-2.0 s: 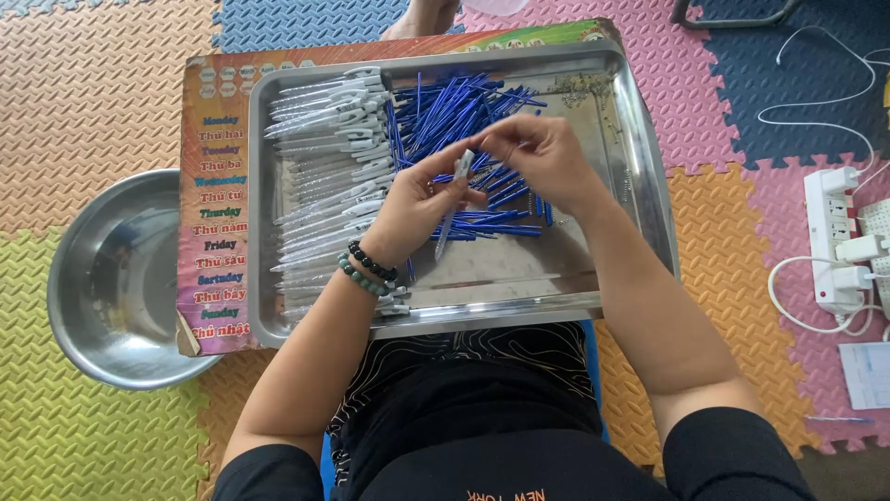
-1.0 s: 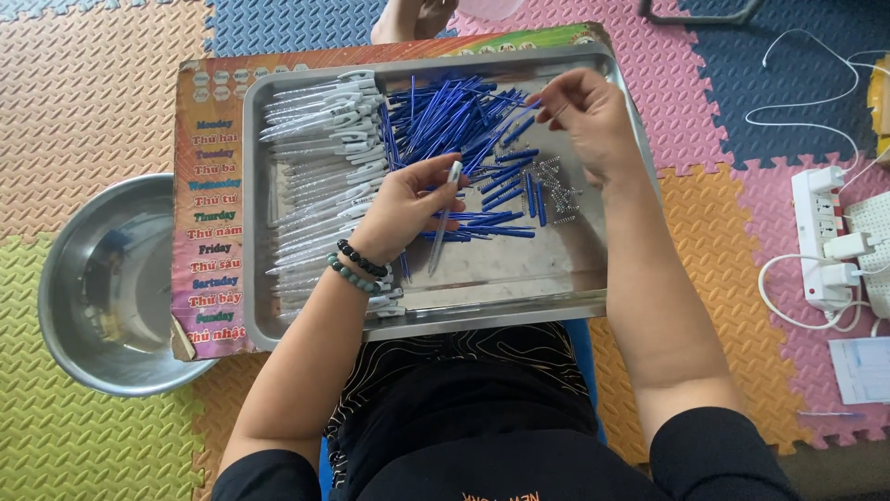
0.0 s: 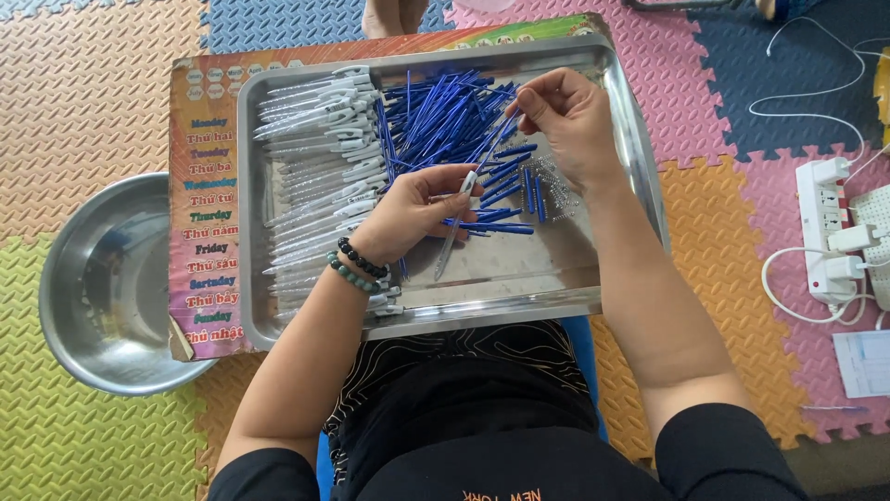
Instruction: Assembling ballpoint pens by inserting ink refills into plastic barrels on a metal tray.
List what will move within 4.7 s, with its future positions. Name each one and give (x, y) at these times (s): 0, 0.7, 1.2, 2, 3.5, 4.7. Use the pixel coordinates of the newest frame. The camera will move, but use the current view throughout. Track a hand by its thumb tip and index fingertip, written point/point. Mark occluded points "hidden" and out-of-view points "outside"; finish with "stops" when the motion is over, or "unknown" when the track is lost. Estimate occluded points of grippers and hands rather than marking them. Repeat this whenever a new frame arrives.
clear pen barrel with white clip: (455, 224) (455, 211) (459, 222) (458, 220) (428, 185) (414, 251)
thin blue ink refill: (494, 143) (458, 166) (468, 170) (467, 174) (502, 154) (525, 127)
short blue pen plunger: (510, 131) (510, 133) (490, 114) (479, 117) hidden (567, 91)
left hand: (467, 200)/(478, 168) (458, 185)/(454, 125) (465, 194)/(471, 146) (467, 195)/(469, 152) (446, 178)/(462, 195) (453, 211)/(457, 217)
right hand: (519, 99)/(524, 96) (525, 126)/(518, 120) (491, 131)/(488, 111) (481, 135)/(483, 127) (521, 131)/(524, 118) (627, 200)/(632, 171)

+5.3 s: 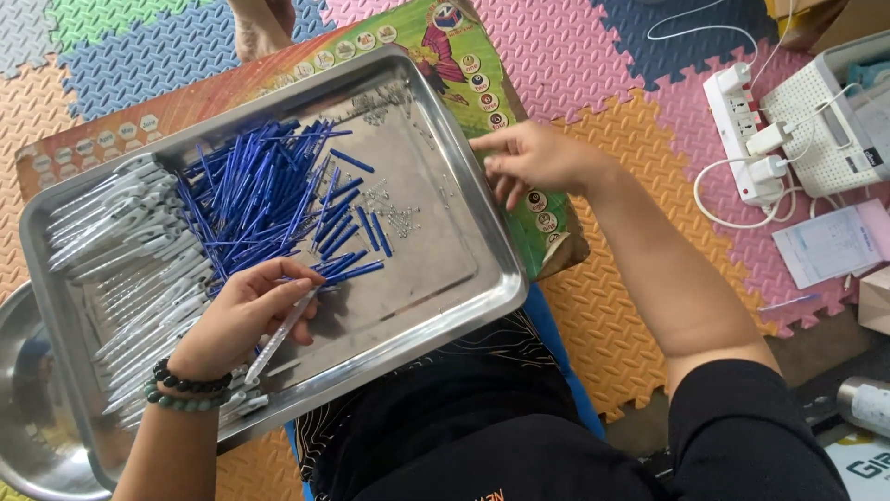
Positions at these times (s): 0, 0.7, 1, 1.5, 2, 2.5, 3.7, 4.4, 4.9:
clear pen barrel with white clip: (281, 335) (265, 352) (226, 322) (223, 311) (232, 330) (163, 392) stops
rectangular metal tray: (274, 260) (273, 270) (287, 268) (335, 271) (301, 248) (264, 222) (165, 193) (235, 262) (306, 236)
left hand: (305, 284)/(316, 280) (301, 290)/(312, 285) (303, 288)/(315, 283) (324, 298)/(338, 293) (318, 292)/(321, 279) (144, 302)/(128, 284) unknown
right hand: (492, 160)/(474, 143) (464, 204)/(475, 169) (480, 247)/(497, 190) (528, 253)/(542, 205) (482, 174)/(484, 165) (448, 132)/(444, 118) (469, 47)/(458, 68) (457, 178)/(474, 164) (453, 144)/(435, 116)

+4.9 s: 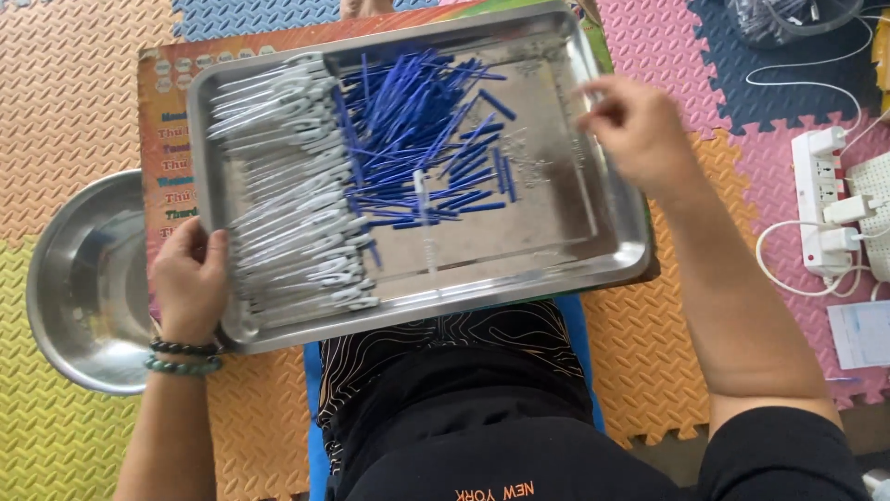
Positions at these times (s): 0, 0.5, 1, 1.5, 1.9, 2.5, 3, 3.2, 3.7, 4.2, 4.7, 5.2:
clear pen barrel with white clip: (424, 225) (408, 244) (439, 243) (452, 248) (447, 250) (440, 256) (451, 247) (450, 244) (409, 214) (315, 237) (229, 159) (96, 121)
thin metal pin: hidden hidden (570, 188) (528, 194) (522, 196) (523, 190) (524, 185) (526, 183) (592, 102) hidden hidden hidden
left hand: (220, 238)/(214, 223) (436, 227)/(425, 191) (478, 220)/(490, 203) (490, 234)/(502, 206) (488, 235)/(500, 203) (488, 234)/(497, 204) (487, 229)/(494, 203) (486, 228)/(492, 200) (452, 201)/(446, 176) (388, 186)/(381, 178) (380, 201)/(371, 174) (333, 165)/(328, 145)
right hand: (588, 118)/(578, 87) (473, 135)/(470, 112) (606, 160)/(620, 151) (550, 174)/(563, 171) (544, 174)/(557, 172) (562, 153)/(574, 144) (544, 157)/(556, 151) (544, 158)/(555, 153) (627, 60)/(637, 49) (579, 36)/(568, 28) outside (460, 61)/(452, 58)

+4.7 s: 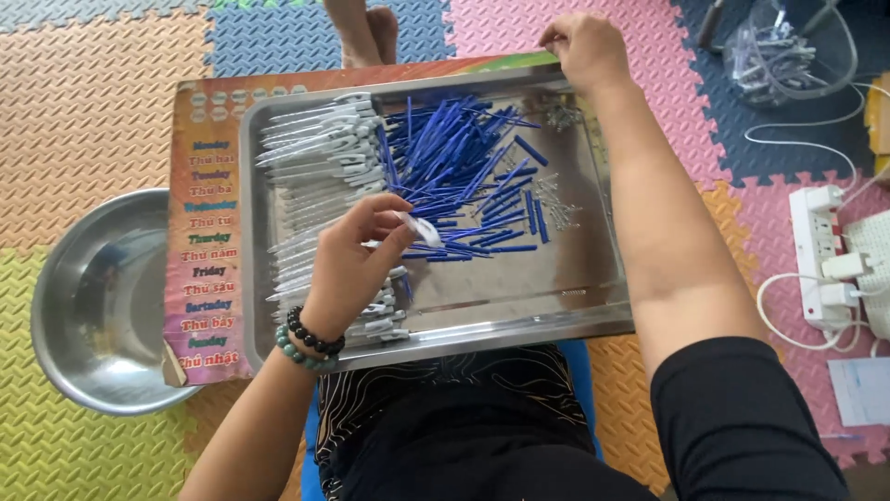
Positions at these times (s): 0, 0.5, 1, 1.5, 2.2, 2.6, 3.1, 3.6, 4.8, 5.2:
clear pen barrel with white clip: (414, 224) (361, 176) (414, 174) (460, 219) (451, 214) (437, 212) (450, 234) (455, 245) (454, 243) (454, 235)
thin blue ink refill: hidden hidden hidden hidden hidden (506, 164) (529, 134) (505, 164) (492, 183) (481, 193)
left hand: (414, 236)/(408, 209) (372, 200)/(369, 180) (413, 166)/(422, 159) (466, 226)/(459, 175) (454, 216)/(454, 169) (438, 198)/(436, 160) (455, 222)/(458, 185) (471, 242)/(479, 207) (470, 239)/(477, 199) (458, 231)/(469, 182)
right hand: (555, 44)/(545, 40) (492, 109)/(485, 105) (435, 317)/(441, 310) (473, 147)/(478, 132) (495, 146)/(491, 141) (526, 171)/(523, 170) (587, 93)/(579, 94) (541, 115)/(541, 114) (516, 134)/(516, 111) (499, 139)/(512, 136)

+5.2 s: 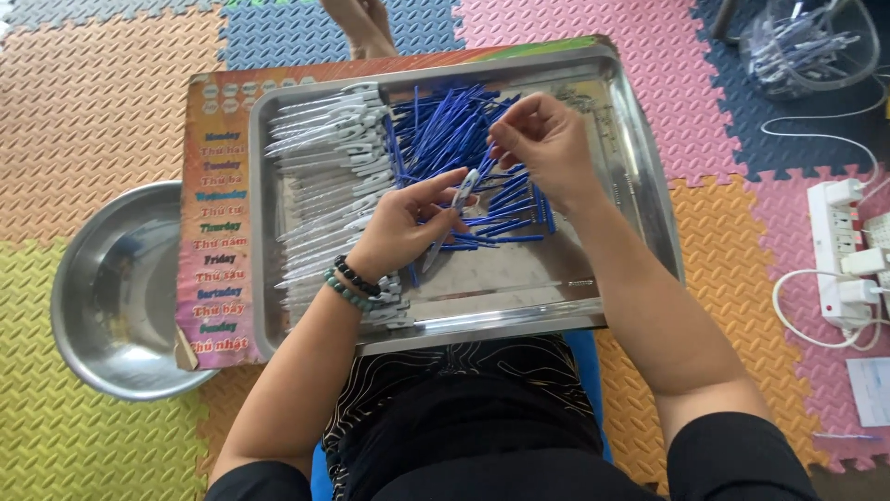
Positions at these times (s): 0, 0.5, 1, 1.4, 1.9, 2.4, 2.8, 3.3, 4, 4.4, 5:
clear pen barrel with white clip: (449, 220) (450, 218) (439, 200) (441, 205) (442, 213) (438, 228) (444, 228) (449, 222) (453, 212) stops
short blue pen plunger: (534, 139) (534, 139) (534, 139) (534, 125) hidden hidden hidden (475, 167) (483, 160) (480, 152) (485, 157)
left hand: (453, 216)/(464, 168) (457, 218)/(465, 170) (439, 204)/(430, 135) (440, 203)/(431, 138) (446, 211)/(446, 157) (447, 225)/(457, 170) (449, 227)/(461, 174) (454, 221)/(465, 174) (454, 212)/(464, 178) (455, 218)/(466, 177) (453, 221)/(465, 182)
right hand: (493, 124)/(506, 122) (495, 129)/(505, 125) (554, 132)/(552, 126) (534, 127)/(537, 123) (480, 144)/(485, 150) (478, 155)/(487, 160) (478, 147)/(479, 144) (477, 147)/(477, 141) (480, 141)/(480, 133) (485, 128)/(484, 126) (479, 135)/(498, 145)

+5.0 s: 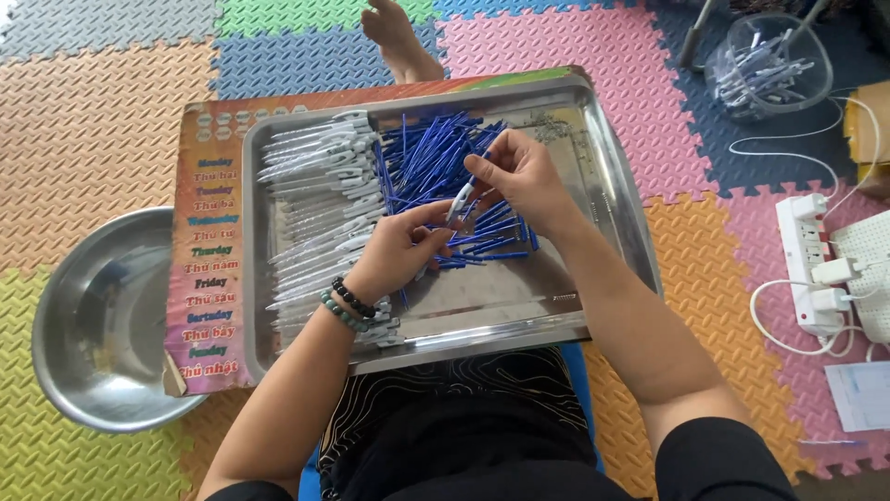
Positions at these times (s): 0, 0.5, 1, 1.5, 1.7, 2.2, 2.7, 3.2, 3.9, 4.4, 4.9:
clear pen barrel with white clip: (446, 227) (441, 218) (444, 224) (439, 221) (442, 217) (441, 219) (447, 220) (448, 221) (147, 207) (121, 302) hidden
left hand: (445, 237)/(456, 201) (440, 230)/(449, 192) (443, 230)/(451, 196) (437, 229)/(447, 194) (438, 228)/(448, 193) (440, 229)/(448, 195) (442, 232)/(452, 199) (444, 235)/(455, 200) (159, 238)/(98, 179) (127, 309)/(116, 297) (223, 223)/(224, 203)
right hand: (468, 156)/(486, 165) (471, 151)/(474, 145) (475, 149)/(481, 156) (479, 156)/(476, 157) (474, 161)/(473, 163) (469, 165)/(475, 175) (468, 167)/(478, 180) (471, 166)/(482, 190) (530, 165)/(526, 157) (522, 180)/(516, 171) (523, 176)/(519, 165)

